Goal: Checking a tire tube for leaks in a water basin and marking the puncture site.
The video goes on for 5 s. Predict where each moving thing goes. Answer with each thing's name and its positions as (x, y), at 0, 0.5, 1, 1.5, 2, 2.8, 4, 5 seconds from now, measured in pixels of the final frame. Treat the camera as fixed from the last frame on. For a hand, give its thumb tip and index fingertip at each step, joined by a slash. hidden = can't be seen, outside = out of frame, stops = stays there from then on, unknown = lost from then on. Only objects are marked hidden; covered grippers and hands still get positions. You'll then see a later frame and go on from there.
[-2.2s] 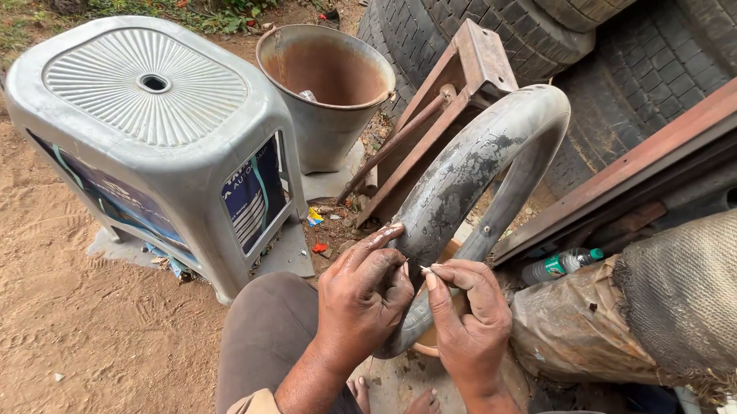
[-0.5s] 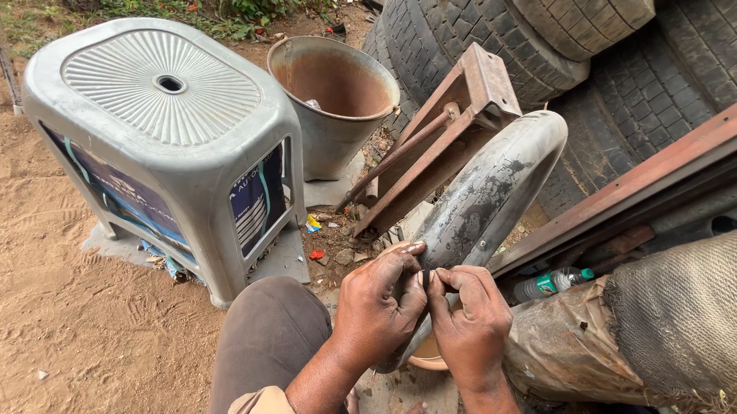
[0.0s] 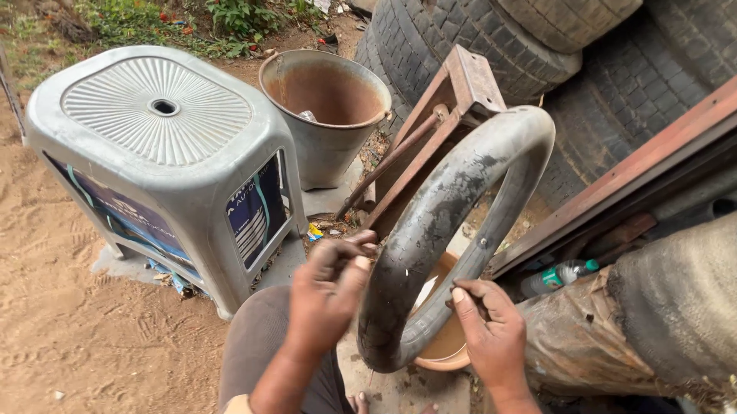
gray rubber inner tube: (438, 213) (438, 213) (438, 213) (438, 213) (454, 159) (427, 271) (451, 289) (435, 304)
left hand: (360, 259)/(359, 259) (175, 190)/(173, 193) (140, 104)/(143, 150) (441, 162)/(397, 128) (491, 196)/(467, 114) (398, 221)/(360, 199) (413, 269)/(428, 263) (416, 286)/(421, 282)
right hand: (463, 293)/(462, 284) (467, 354)/(470, 344) (474, 361)/(477, 351) (456, 363)/(458, 352) (469, 344)/(473, 325) (602, 266)/(620, 262) (534, 298)/(544, 293) (484, 304)/(496, 302)

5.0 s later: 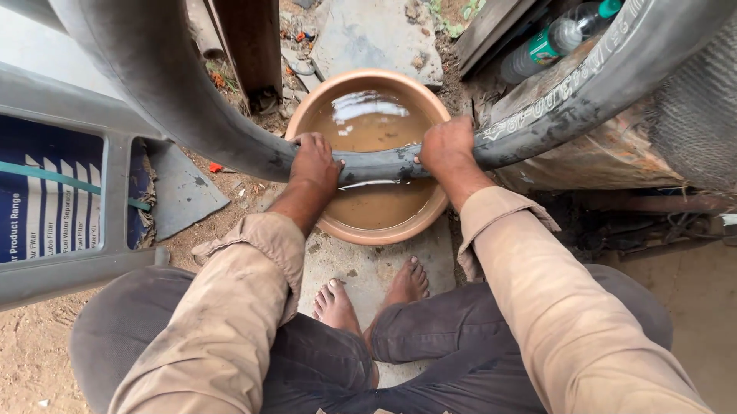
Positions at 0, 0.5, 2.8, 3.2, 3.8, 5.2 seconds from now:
gray rubber inner tube: (374, 167) (375, 162) hidden hidden (367, 170) (355, 160)

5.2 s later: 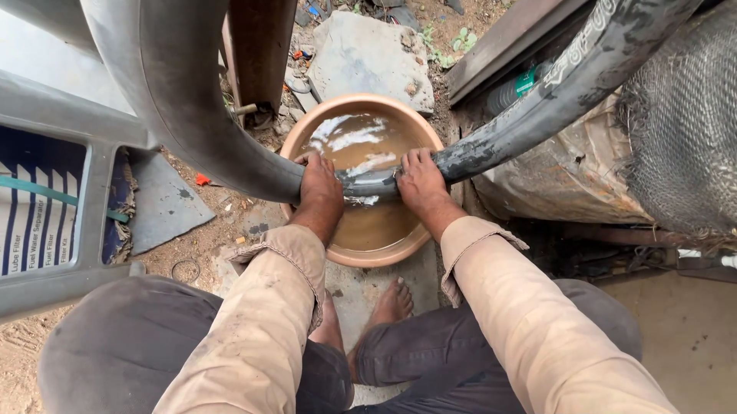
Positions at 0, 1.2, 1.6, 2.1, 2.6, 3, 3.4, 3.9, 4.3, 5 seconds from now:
gray rubber inner tube: (371, 184) (371, 187) (373, 184) (370, 185) (380, 181) (378, 183) (376, 187) (383, 186) stops
small white marker stick: hidden hidden hidden hidden outside outside outside (668, 29) (696, 62) (706, 54)
left hand: (323, 200)/(323, 181) (330, 197)/(328, 180) (333, 188)/(337, 181) (334, 198)/(358, 180) (320, 187)/(344, 170) (318, 196)/(350, 181) (320, 200)/(351, 184) (348, 197)/(357, 182) (352, 198)/(350, 183) (351, 196)/(348, 181)
right hand: (406, 181)/(407, 171) (414, 185)/(407, 166) (415, 181)/(407, 164) (412, 182)/(389, 162) (455, 169)/(439, 148) (431, 183)/(440, 149) (426, 184)/(433, 156) (427, 173)/(428, 169) stops

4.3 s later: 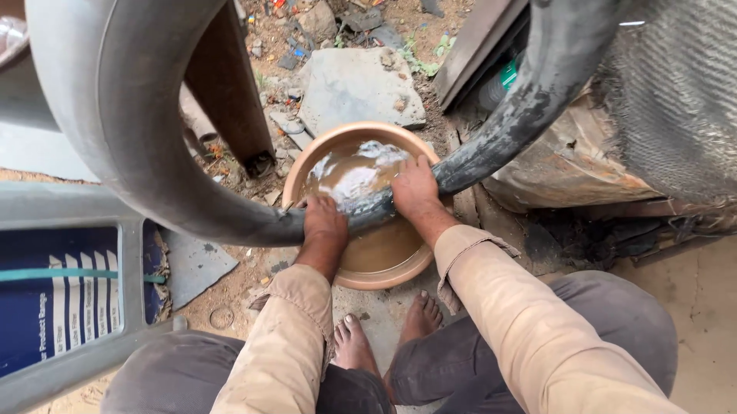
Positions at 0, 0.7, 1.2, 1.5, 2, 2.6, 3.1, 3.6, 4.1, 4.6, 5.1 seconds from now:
gray rubber inner tube: (368, 210) (368, 209) (368, 211) (368, 210) (370, 211) (309, 253) (327, 249) (365, 220) (372, 209) stops
left hand: (338, 228)/(335, 213) (336, 226)/(332, 212) (332, 229)/(330, 216) (329, 235)/(329, 217) (327, 224)/(326, 217) (214, 244)/(179, 239) (279, 248)/(272, 212) (310, 248)/(339, 227) (329, 231)/(344, 218) (335, 223)/(333, 216) (338, 221)/(332, 212)
right hand: (405, 189)/(405, 184) (404, 188)/(406, 182) (404, 189)/(406, 183) (406, 190)/(409, 184) (405, 197)/(401, 183) (378, 247)/(355, 211) (397, 221)/(373, 202) (428, 195)/(417, 167) (415, 190)/(409, 174) (409, 190)/(409, 185) (409, 187)/(410, 185)

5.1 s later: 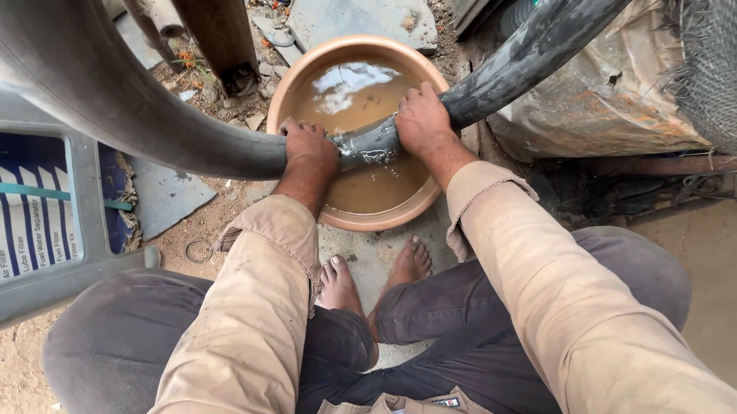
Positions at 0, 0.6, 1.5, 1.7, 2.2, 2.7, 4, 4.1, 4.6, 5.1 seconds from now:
gray rubber inner tube: (368, 143) (370, 139) (363, 159) (363, 168) (368, 173) (361, 177) (331, 244) (334, 264) (332, 182) (374, 164)
left hand: (328, 154)/(321, 145) (325, 159)/(334, 141) (298, 169)/(329, 153) (295, 173)/(324, 141) (314, 181)/(336, 150) (299, 197)/(328, 158) (241, 273)/(244, 250) (225, 282)/(222, 270) unknown
right hand: (409, 123)/(409, 121) (411, 121)/(415, 115) (424, 137)/(410, 118) (424, 165)/(412, 144) (411, 184)/(403, 152) (416, 183)/(404, 131) (463, 244)/(437, 164) (481, 268)/(459, 180) (476, 208)/(540, 88) (435, 174)/(419, 126)

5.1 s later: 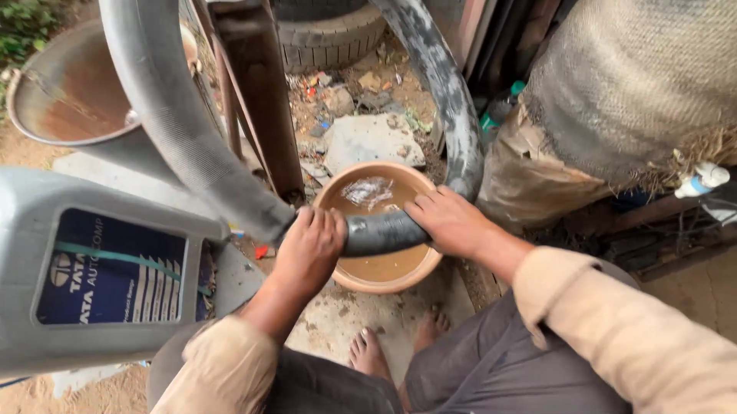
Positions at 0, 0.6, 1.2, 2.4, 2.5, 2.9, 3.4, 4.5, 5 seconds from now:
gray rubber inner tube: (378, 232) (374, 240) (369, 236) (370, 221) stops
left hand: (329, 235)/(330, 208) (344, 247)/(337, 234) (346, 240)/(339, 227) (321, 227)/(331, 220) (320, 227)/(328, 220) (322, 222)/(330, 213) (317, 225)/(328, 212) (345, 221)/(338, 210) (348, 219)/(340, 206)
right hand: (425, 237)/(406, 204) (409, 238)/(401, 227) (392, 226)/(392, 222) (389, 213)/(391, 212) (390, 213)/(390, 208) (391, 214)/(389, 207) (389, 212)/(389, 207) (390, 208)/(387, 198) (390, 209)/(385, 199)

